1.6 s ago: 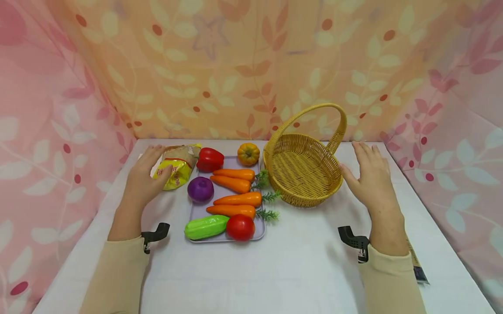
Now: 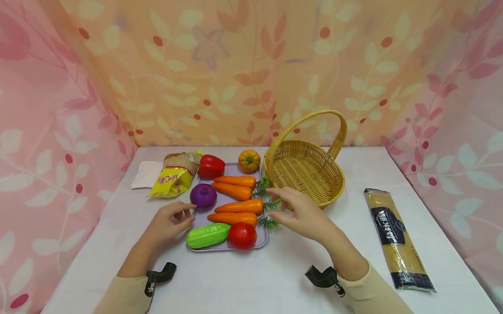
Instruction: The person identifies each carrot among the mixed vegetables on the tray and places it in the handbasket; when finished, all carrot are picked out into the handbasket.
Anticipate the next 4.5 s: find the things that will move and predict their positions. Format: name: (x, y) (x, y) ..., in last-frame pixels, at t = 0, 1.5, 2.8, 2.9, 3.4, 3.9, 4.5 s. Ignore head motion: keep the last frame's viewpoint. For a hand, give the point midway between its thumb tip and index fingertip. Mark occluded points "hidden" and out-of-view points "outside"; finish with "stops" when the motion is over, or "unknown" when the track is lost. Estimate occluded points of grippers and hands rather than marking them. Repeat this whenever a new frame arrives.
orange carrot with green leaves: (235, 218) (241, 210) (318, 163) (325, 159) (331, 159) (316, 168) (304, 171)
right hand: (266, 205) (255, 213) (339, 173) (346, 170) (344, 168) (325, 176) (317, 184)

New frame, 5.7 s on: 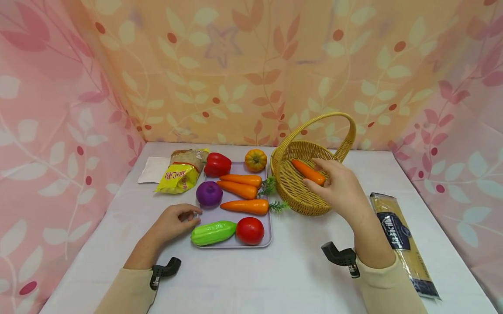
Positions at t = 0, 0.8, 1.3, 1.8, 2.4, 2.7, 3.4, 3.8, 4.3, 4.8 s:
orange carrot with green leaves: (248, 207) (248, 207) (246, 206) (245, 201) (255, 187) (271, 178) (325, 166) (330, 166) (317, 168) (299, 173)
right hand: (308, 172) (262, 201) (258, 207) (258, 204) (270, 195) (287, 188) (338, 181) (340, 179) (325, 180) (302, 176)

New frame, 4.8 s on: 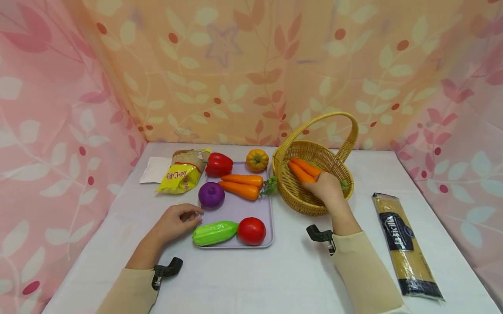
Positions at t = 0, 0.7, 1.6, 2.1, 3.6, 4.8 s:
orange carrot with green leaves: (241, 190) (241, 190) (241, 190) (241, 190) (240, 187) (294, 163)
right hand: (304, 176) (304, 177) (296, 168) (260, 179) (249, 192) (310, 175)

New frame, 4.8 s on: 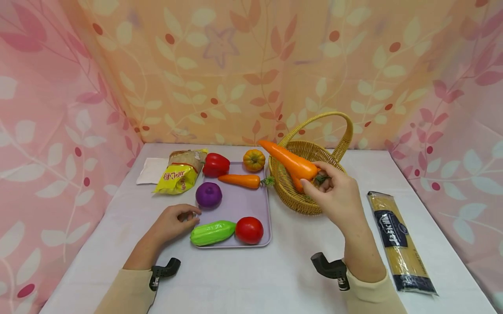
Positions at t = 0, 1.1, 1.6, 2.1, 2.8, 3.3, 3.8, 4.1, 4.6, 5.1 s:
orange carrot with green leaves: (291, 161) (329, 161) (322, 166) (308, 175) stops
right hand: (307, 174) (342, 168) (331, 172) (317, 183) (321, 163) (301, 158) (254, 172) (246, 177) (252, 181) (250, 188)

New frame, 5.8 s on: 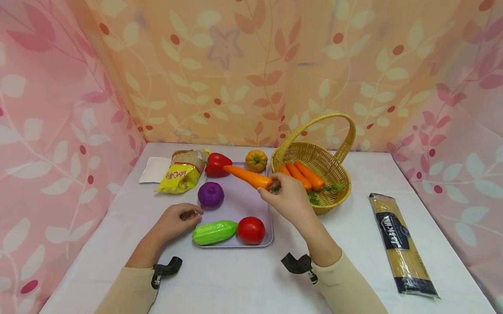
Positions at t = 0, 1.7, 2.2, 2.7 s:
orange carrot with green leaves: (251, 177) (331, 163) (326, 167) hidden
right hand: (263, 186) (344, 174) (336, 177) unknown

